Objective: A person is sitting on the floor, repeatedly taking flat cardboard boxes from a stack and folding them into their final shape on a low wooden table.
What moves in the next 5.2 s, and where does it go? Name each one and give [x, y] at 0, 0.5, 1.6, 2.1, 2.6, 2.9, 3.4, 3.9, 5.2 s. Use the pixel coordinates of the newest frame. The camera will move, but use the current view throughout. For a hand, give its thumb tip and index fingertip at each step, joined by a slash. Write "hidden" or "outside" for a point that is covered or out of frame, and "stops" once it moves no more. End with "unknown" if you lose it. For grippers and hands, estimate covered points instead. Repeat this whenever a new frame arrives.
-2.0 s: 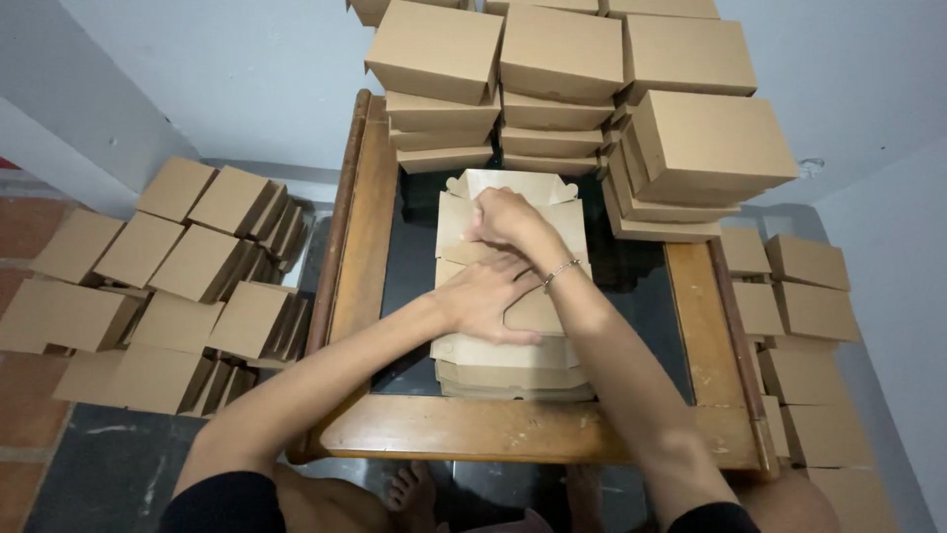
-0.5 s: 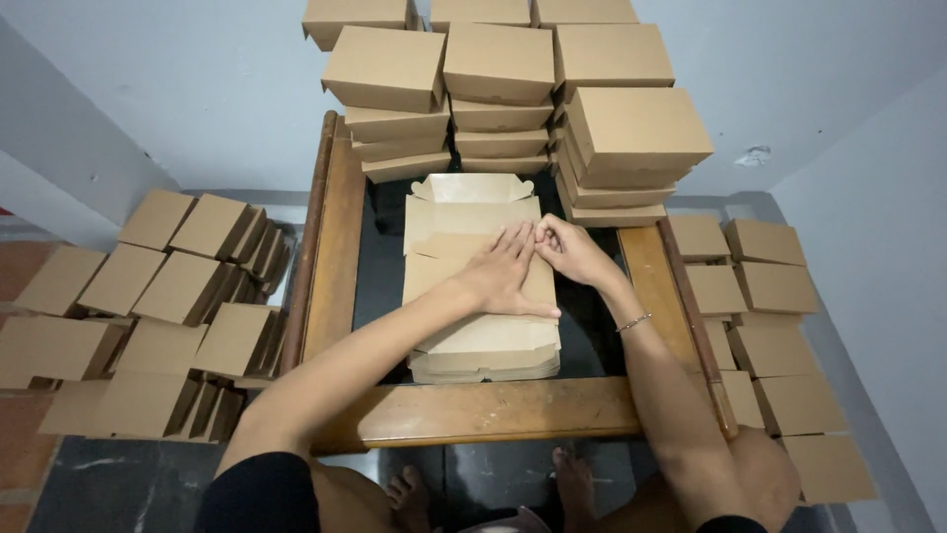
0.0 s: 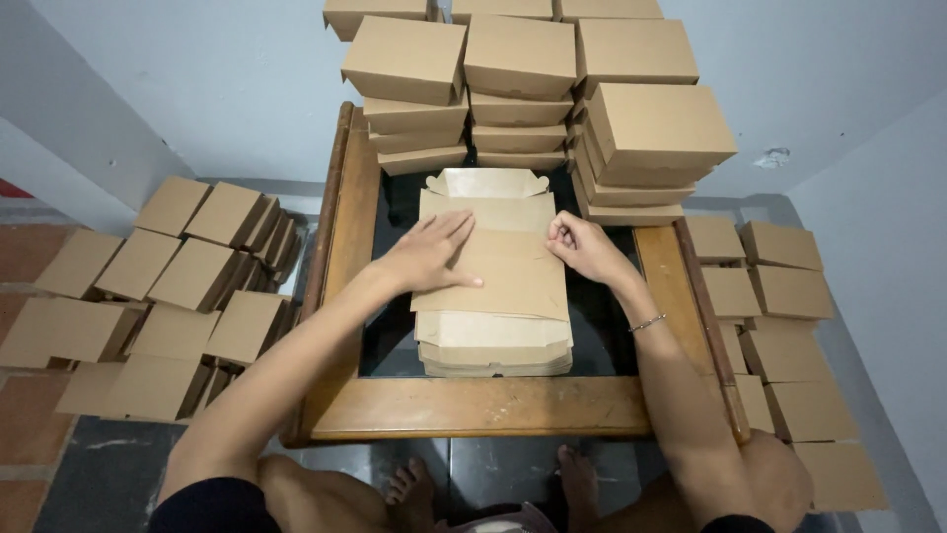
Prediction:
flat brown cardboard box blank: [491, 272] [488, 264] [487, 256] [489, 259] [493, 242] [489, 248] [478, 271] [486, 281] [484, 288]
left hand: [486, 290]/[472, 220] [459, 232]/[472, 227] [463, 222]/[475, 205] [416, 162]/[464, 194] [460, 177]/[449, 162] [450, 195]/[441, 187] [451, 215]/[439, 198] [441, 224]/[442, 216] [472, 237]/[471, 227]
right hand: [551, 247]/[553, 240] [564, 206]/[558, 214] [544, 222]/[541, 214] [556, 202]/[573, 185] [550, 208]/[585, 168] [543, 211]/[552, 174] [518, 267]/[535, 204] [529, 220]/[527, 195] [530, 233]/[518, 224]

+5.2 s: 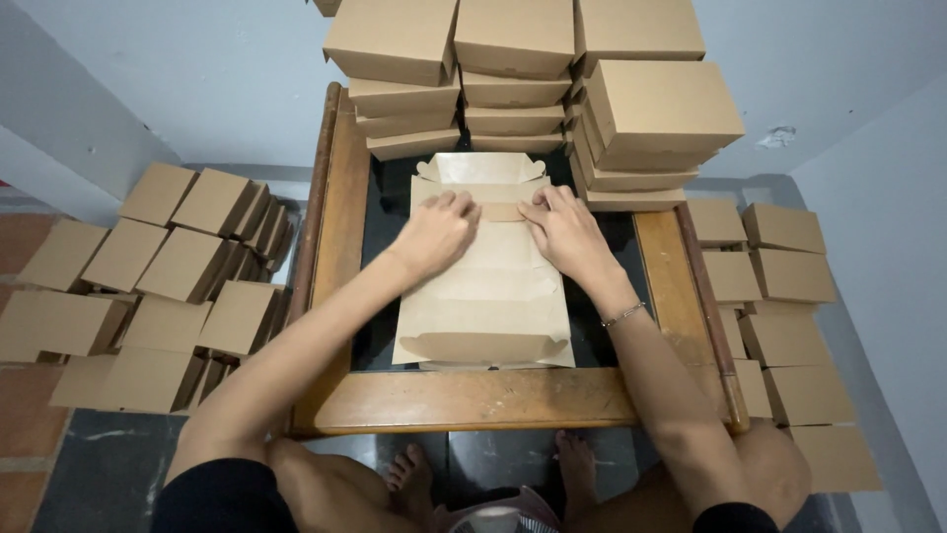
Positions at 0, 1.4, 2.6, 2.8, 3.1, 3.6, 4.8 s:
flat brown cardboard box blank: [485, 281] [489, 284] [490, 277] [478, 243] [489, 223] [560, 253] [551, 281]
left hand: [472, 228]/[472, 218] [486, 282]/[471, 226] [439, 201]/[443, 199] [400, 160]/[400, 152] [372, 173]/[378, 182] [469, 264]/[458, 279] [456, 311]/[471, 276]
right hand: [533, 224]/[520, 214] [538, 235]/[518, 219] [541, 240]/[554, 209] [543, 267]/[559, 239] [583, 241]/[588, 238] [652, 191]/[665, 174] [504, 338]/[479, 330]

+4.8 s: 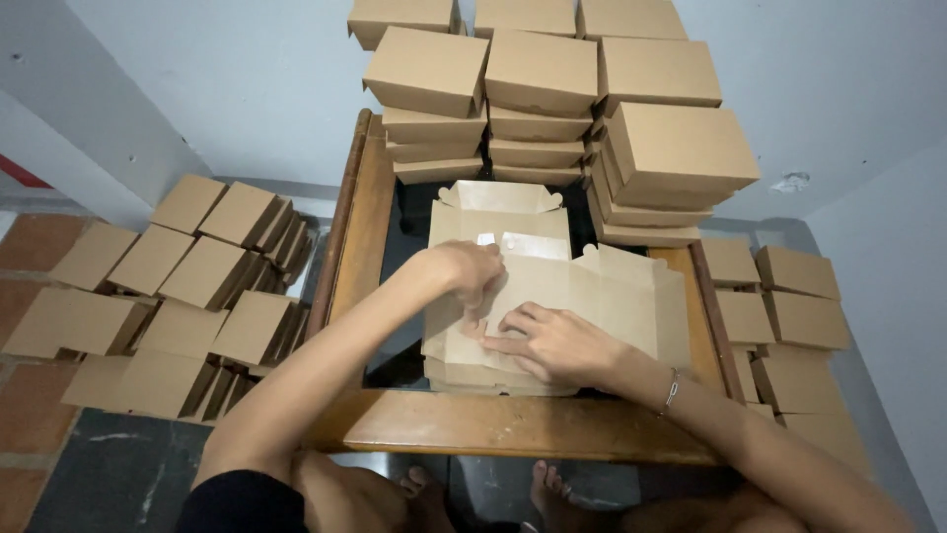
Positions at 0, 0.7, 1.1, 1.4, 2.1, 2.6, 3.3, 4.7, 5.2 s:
flat brown cardboard box blank: [562, 303] [569, 303] [571, 303] [570, 301] [566, 300] [567, 300] [561, 287] [536, 284] [538, 285]
left hand: [468, 327]/[485, 294] [477, 306]/[487, 293] [475, 297]/[488, 292] [478, 299]/[489, 292] [479, 292]/[498, 276] [531, 253]/[541, 229] [531, 229]/[547, 226] [472, 327]/[460, 306] [479, 323]/[463, 291]
right hand: [515, 356]/[490, 346] [495, 360]/[488, 352] [483, 359]/[476, 345] [490, 363]/[474, 346] [527, 369]/[508, 350] [524, 367]/[510, 331] [520, 366]/[525, 340] [518, 339]/[533, 315] [488, 336]/[499, 303]

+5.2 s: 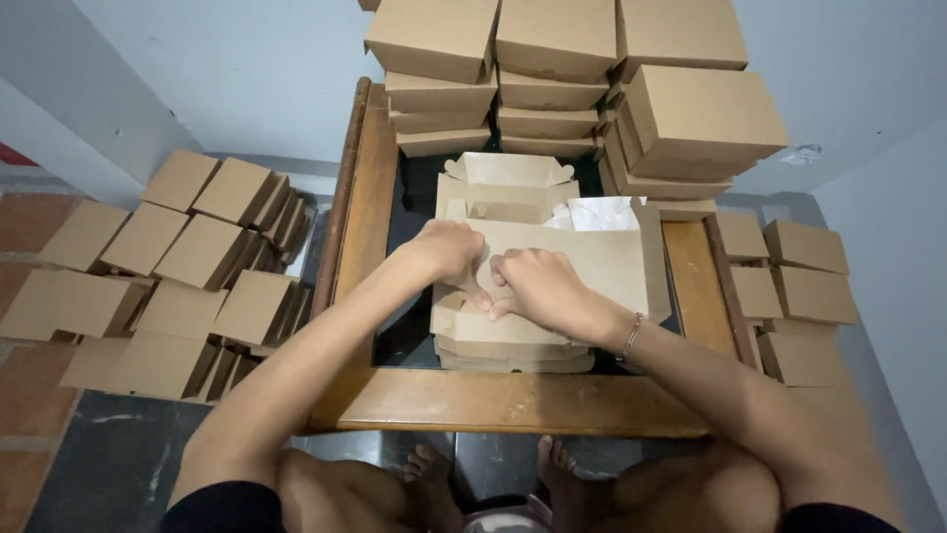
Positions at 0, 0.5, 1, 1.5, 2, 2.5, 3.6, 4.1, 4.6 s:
flat brown cardboard box blank: [545, 268] [540, 268] [541, 269] [539, 270] [546, 270] [531, 264] [495, 247] stops
left hand: [483, 308]/[467, 275] [501, 312]/[480, 276] [493, 320]/[479, 266] [476, 319]/[460, 254] [522, 316]/[504, 258] [516, 303]/[508, 294] [501, 294]/[497, 291] [496, 293]/[481, 274] [498, 301]/[483, 273]
right hand: [493, 322]/[505, 288] [530, 321]/[545, 289] [533, 321]/[544, 289] [501, 320]/[519, 295] [539, 323]/[562, 294] [536, 325]/[546, 286] [512, 303]/[527, 285] [507, 306]/[523, 277] [518, 309]/[532, 279]

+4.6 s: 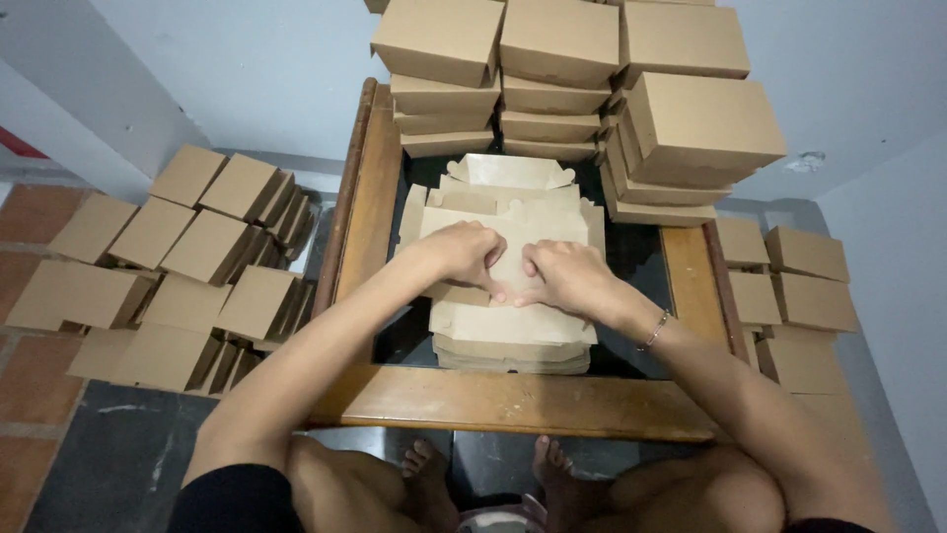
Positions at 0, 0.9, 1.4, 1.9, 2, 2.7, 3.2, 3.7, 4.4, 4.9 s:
flat brown cardboard box blank: [503, 249] [490, 246] [474, 251] [473, 248] stops
left hand: [499, 299]/[485, 271] [512, 298]/[507, 294] [481, 286]/[476, 285] [501, 336]/[495, 298] [497, 329]/[493, 299] [502, 287]/[499, 287] [491, 289]/[490, 274] [492, 283]/[489, 266] [539, 302]/[526, 251] [482, 295]/[479, 250]
right hand: [519, 308]/[533, 278] [545, 345]/[536, 281] [534, 335]/[529, 278] [544, 330]/[531, 275] [547, 330]/[535, 279] [553, 282]/[562, 298] [540, 307]/[543, 264] [499, 305]/[502, 247] [548, 305]/[551, 260] [550, 304]/[561, 271]

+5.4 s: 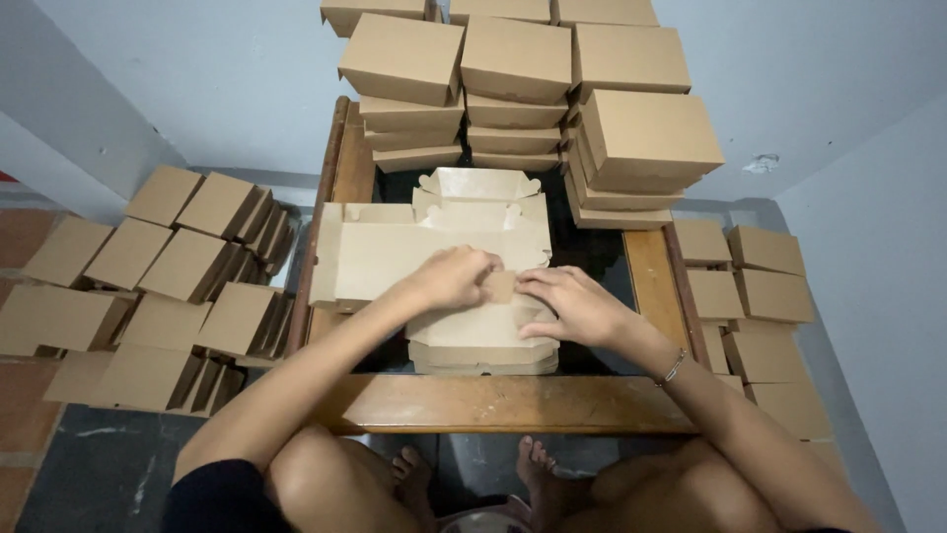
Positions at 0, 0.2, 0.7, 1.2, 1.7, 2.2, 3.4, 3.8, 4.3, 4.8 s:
flat brown cardboard box blank: [432, 258] [426, 259] [426, 260] [426, 266] [426, 265] [426, 263] [464, 242] [489, 254] [562, 289] [539, 282]
left hand: [493, 303]/[495, 281] [472, 300]/[475, 283] [500, 294]/[491, 307] [495, 300]/[491, 303] [499, 302]/[487, 302] [509, 298]/[484, 302] [541, 281]/[545, 240] [559, 323]/[577, 278] [482, 259]/[487, 265] [478, 254]/[450, 227]
right hand: [518, 337]/[518, 294] [509, 328]/[504, 299] [511, 305]/[527, 305] [505, 316]/[528, 305] [512, 315]/[536, 305] [532, 313]/[548, 304] [472, 342]/[472, 269] [567, 259]/[555, 268] [587, 248]/[580, 228] [534, 314]/[507, 284]

